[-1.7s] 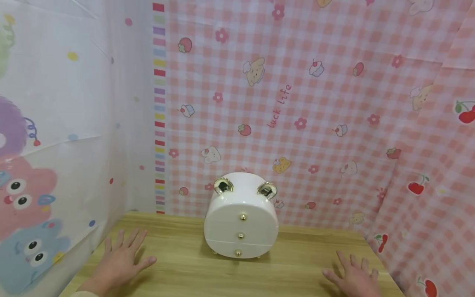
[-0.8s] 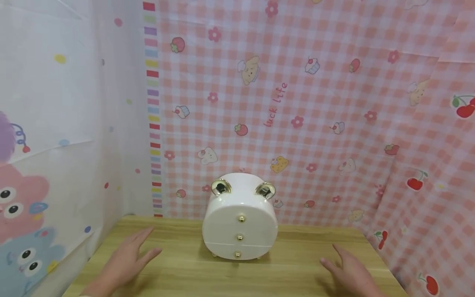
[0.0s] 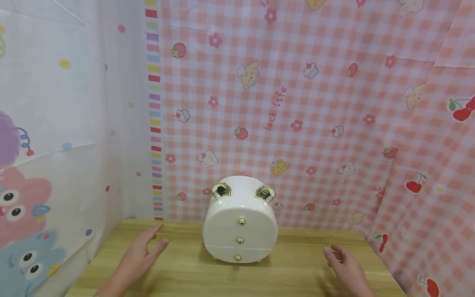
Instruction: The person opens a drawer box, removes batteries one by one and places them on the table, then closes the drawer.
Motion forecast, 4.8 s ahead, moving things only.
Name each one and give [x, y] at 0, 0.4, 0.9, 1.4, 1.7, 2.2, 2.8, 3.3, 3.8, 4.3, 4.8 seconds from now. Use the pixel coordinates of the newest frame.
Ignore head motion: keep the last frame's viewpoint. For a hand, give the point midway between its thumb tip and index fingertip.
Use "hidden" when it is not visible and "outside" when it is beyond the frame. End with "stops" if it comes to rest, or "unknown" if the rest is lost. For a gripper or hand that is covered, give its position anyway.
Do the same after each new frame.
left hand: [167, 227] [171, 223] [172, 221] [177, 216] [184, 209] [195, 204] [203, 198] [208, 196] [213, 191] [217, 188] [222, 188]
right hand: [322, 240] [320, 240] [314, 240] [305, 240] [297, 240] [288, 239] [279, 239] [274, 240] [268, 241] [262, 238] [259, 236]

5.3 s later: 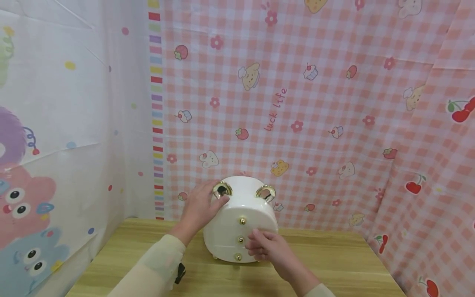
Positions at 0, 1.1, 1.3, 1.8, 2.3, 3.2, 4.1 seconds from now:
right hand: [249, 230] [239, 217] [239, 217] [239, 218] [239, 219] [240, 223] [240, 226]

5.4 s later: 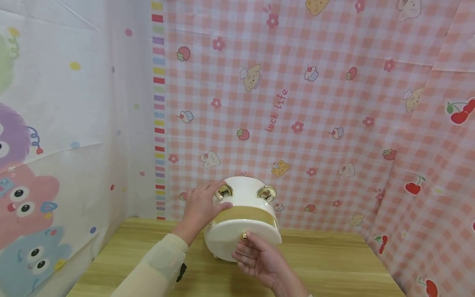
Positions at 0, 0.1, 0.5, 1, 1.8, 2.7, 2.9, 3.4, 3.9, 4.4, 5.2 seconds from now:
white top drawer with gold knob: [243, 229] [243, 229] [244, 231] [244, 233] [244, 236] [243, 238] stops
right hand: [242, 232] [242, 233] [241, 237] [242, 240] [241, 244] [241, 248] [241, 249] [241, 251] [242, 251] [243, 251] [254, 258]

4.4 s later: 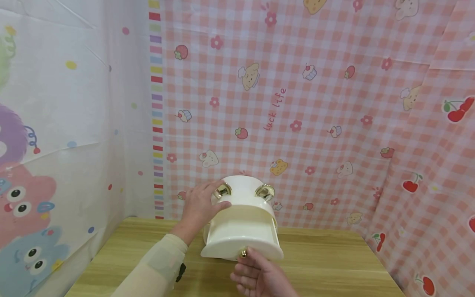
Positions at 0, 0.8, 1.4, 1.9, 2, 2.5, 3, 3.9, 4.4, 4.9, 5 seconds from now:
right hand: [241, 250] [252, 257] [272, 256] [285, 238] [287, 235] [277, 221] [267, 218] [251, 226] [251, 232] stops

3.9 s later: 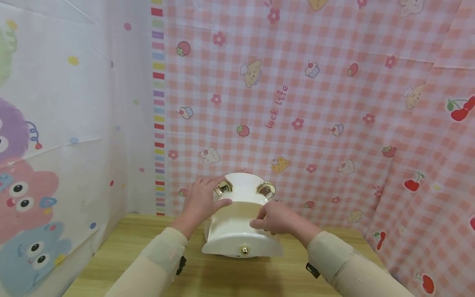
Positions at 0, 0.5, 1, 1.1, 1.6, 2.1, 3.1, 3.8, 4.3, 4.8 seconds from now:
green battery: hidden hidden hidden hidden hidden hidden [247, 227] [250, 223] [252, 220] [260, 215]

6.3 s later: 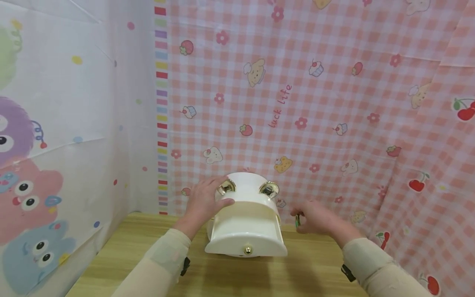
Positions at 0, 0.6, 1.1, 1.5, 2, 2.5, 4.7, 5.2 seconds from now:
green battery: [298, 220] [304, 231] [298, 243] [296, 251] [296, 257] [296, 260] [295, 266] [295, 266]
right hand: [290, 221] [296, 231] [292, 242] [290, 249] [291, 254] [291, 257] [292, 255] [293, 234]

